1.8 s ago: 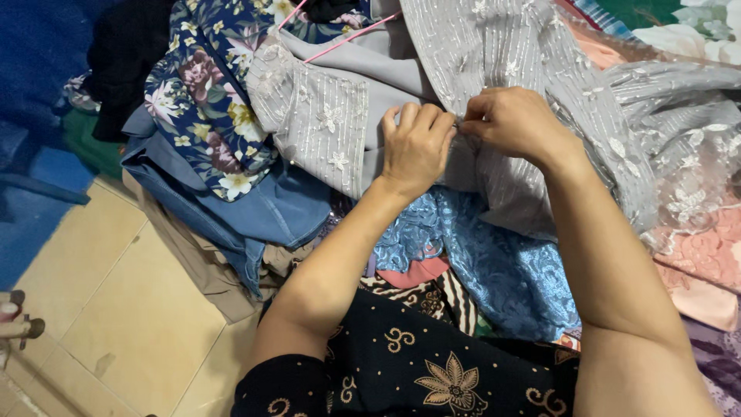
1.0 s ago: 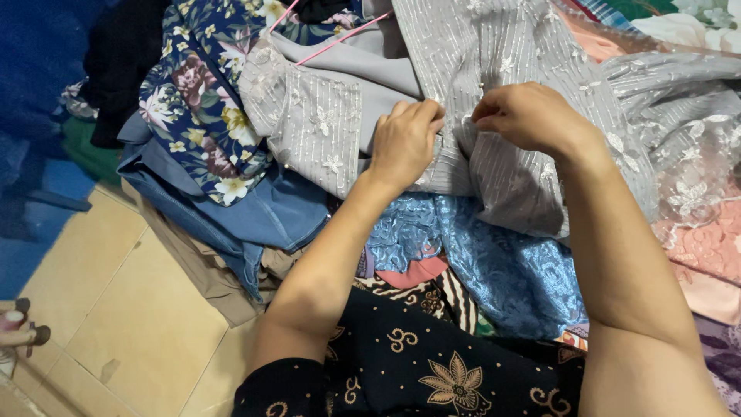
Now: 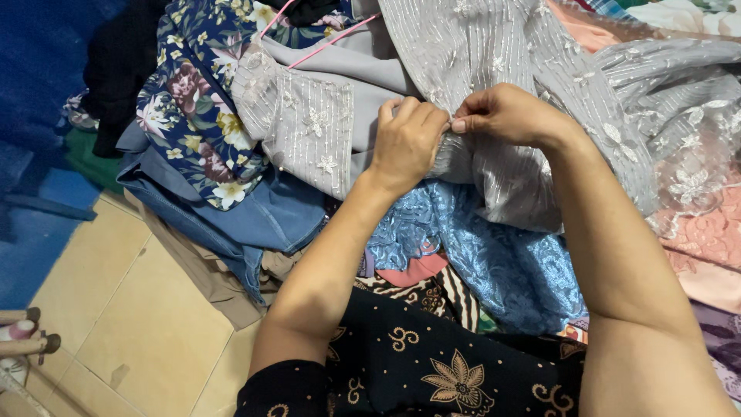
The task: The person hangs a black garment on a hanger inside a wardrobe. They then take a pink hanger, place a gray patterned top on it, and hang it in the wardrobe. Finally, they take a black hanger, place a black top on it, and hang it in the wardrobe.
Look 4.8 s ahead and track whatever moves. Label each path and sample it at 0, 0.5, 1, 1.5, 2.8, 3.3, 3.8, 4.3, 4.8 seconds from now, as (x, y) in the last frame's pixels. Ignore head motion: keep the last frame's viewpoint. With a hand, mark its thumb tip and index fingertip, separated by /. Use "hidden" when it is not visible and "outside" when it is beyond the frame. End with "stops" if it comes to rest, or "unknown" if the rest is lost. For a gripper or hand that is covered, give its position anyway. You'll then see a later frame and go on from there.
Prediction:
gray embroidered top: (486, 70) (488, 71) (487, 74) (469, 122) (409, 118) (420, 146) (417, 149) (425, 147) (484, 111)
pink wire hanger: (303, 41) (303, 41) (303, 41) (345, 7) outside (382, 35) (262, 57) (308, 44) hidden
left hand: (445, 128)/(444, 121) (454, 133)/(443, 127) (430, 127)/(426, 118) (299, 17)/(292, 3) (248, 47)/(242, 38) (308, 41)/outside outside outside (344, 117)/(345, 53)
right hand: (457, 129)/(457, 126) (457, 137)/(458, 130) (457, 148)/(462, 140) (520, 201)/(518, 194) (457, 65)/outside (472, 45)/(474, 36) (506, 28)/outside (530, 23)/outside outside

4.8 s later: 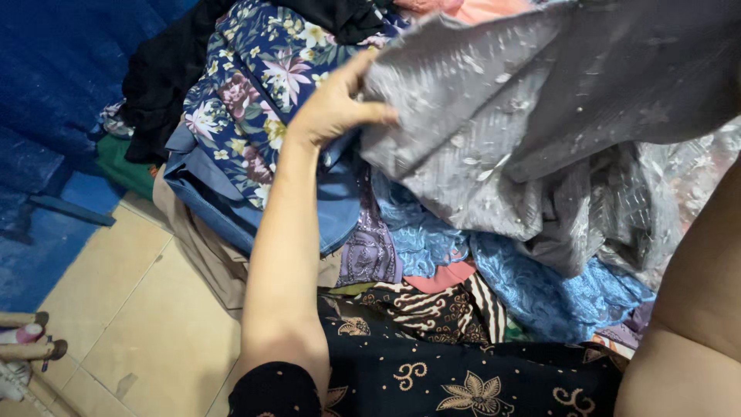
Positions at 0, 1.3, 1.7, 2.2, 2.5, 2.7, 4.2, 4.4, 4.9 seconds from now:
gray embroidered top: (521, 122) (479, 130) (474, 128) (499, 122) (498, 122) (496, 121) (483, 120) (471, 140) (442, 144)
pink wire hanger: hidden (424, 20) (390, 32) (386, 40) (389, 38) stops
left hand: (392, 124)/(395, 68) (349, 58)/(339, 61) (334, 78)/(327, 83) (333, 82)/(326, 87) (335, 84)/(328, 89) (335, 83)/(328, 87) (396, 85)/(392, 74) (398, 95)/(396, 77) (418, 123)/(421, 89)
right hand: (649, 25)/(642, 18) (569, 47)/(575, 36) (481, 111)/(479, 82) (432, 139)/(432, 89) (427, 151)/(421, 115) (407, 138)/(416, 102) (436, 194)/(427, 181) (410, 243)/(409, 225) (432, 166)/(449, 118)

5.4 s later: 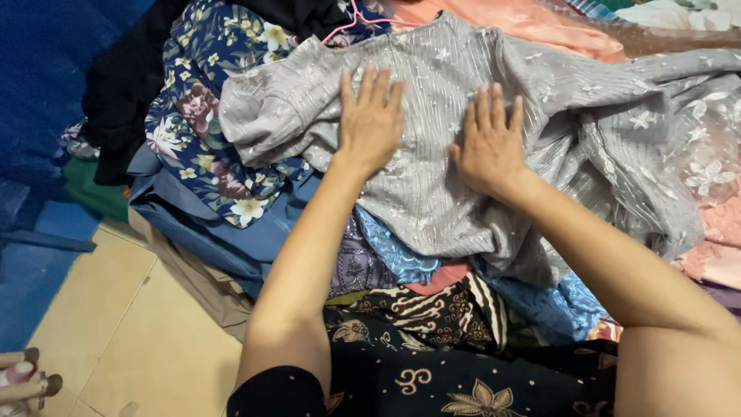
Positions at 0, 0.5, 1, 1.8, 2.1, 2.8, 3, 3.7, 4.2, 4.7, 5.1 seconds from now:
gray embroidered top: (440, 145) (436, 142) (443, 145) (518, 117) (522, 135) (502, 146) (485, 150) (471, 166) (540, 21) hidden hidden
pink wire hanger: (358, 19) (358, 19) (381, 2) outside outside outside (474, 13) (455, 77) outside hidden hidden
left hand: (405, 116)/(406, 82) (360, 69)/(357, 46) (318, 53)/(310, 39) (303, 58)/(290, 46) (334, 28)/outside (365, 50)/(351, 50) (375, 63)/(363, 64) (377, 113)/(379, 101) outside unknown
right hand: (452, 149)/(473, 105) (434, 172)/(441, 126) (484, 83)/(491, 30) outside outside (687, 5)/outside (601, 39)/(613, 44) (524, 94)/(535, 89) outside unknown

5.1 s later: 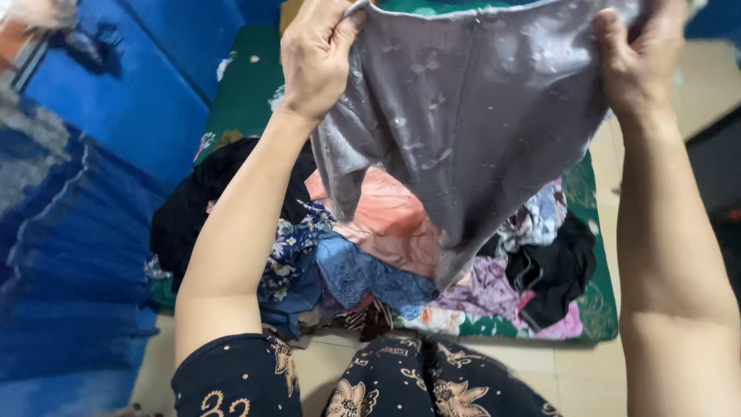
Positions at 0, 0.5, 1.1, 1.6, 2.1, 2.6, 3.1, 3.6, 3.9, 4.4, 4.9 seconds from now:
gray embroidered top: (463, 116) (547, 198) outside outside outside (707, 300) outside outside outside outside outside
pink wire hanger: (470, 51) (659, 51) outside outside outside outside outside outside outside outside outside
left hand: (359, 20)/(355, 18) (509, 77)/(491, 81) outside (627, 223)/(615, 212) (580, 234)/(581, 215) (666, 175)/(692, 115) (719, 213)/(709, 206) outside outside outside outside
right hand: (611, 20)/outside outside outside outside outside outside outside outside outside outside outside

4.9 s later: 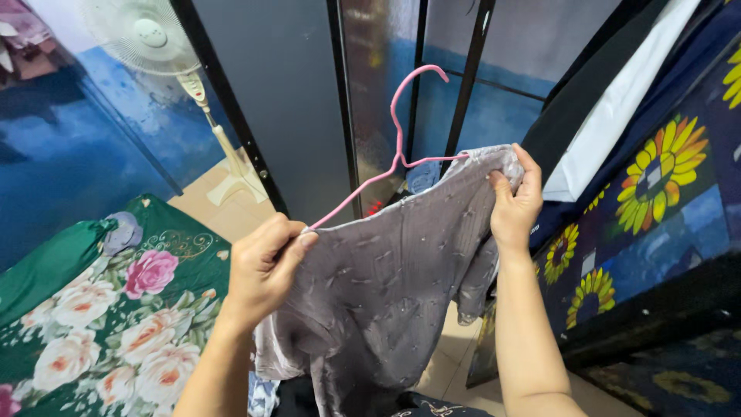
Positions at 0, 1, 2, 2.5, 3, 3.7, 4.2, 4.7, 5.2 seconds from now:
gray embroidered top: (382, 284) (495, 72) (532, 44) outside outside (563, 36) (578, 62) (536, 65) (570, 49)
pink wire hanger: (399, 160) outside outside outside stops
left hand: (310, 237)/(306, 236) (488, 36)/(486, 44) outside outside (611, 1)/outside (594, 3)/outside outside (622, 3)/outside (564, 112)/(572, 73)
right hand: (493, 171)/(513, 147) (582, 33)/(608, 6) (584, 17)/(602, 3) outside outside (606, 42)/(630, 17) (585, 64)/(594, 51) (558, 99)/(562, 111) (542, 136)/(562, 120)

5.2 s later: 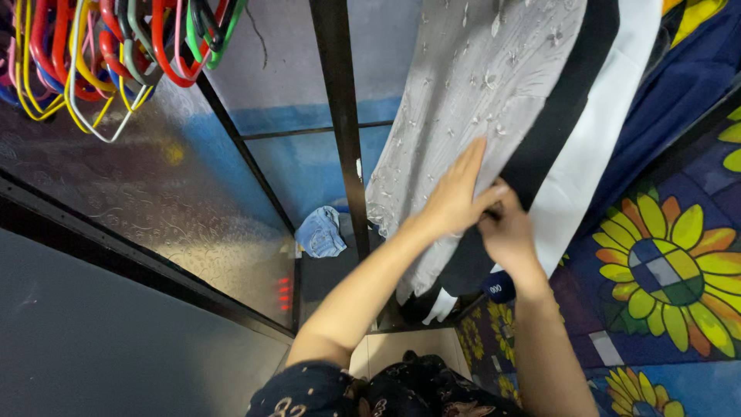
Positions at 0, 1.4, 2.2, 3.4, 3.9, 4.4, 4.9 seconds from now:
gray embroidered top: (469, 116) (486, 108) (458, 98) stops
black plastic hanger: (211, 25) (211, 25) outside outside outside outside outside
left hand: (498, 191)/(479, 138) (423, 248)/(429, 216) (380, 182)/(338, 141) (376, 188)/(338, 138) (248, 7)/outside outside outside
right hand: (477, 217)/(488, 188) (406, 152)/(409, 140) outside outside outside outside outside

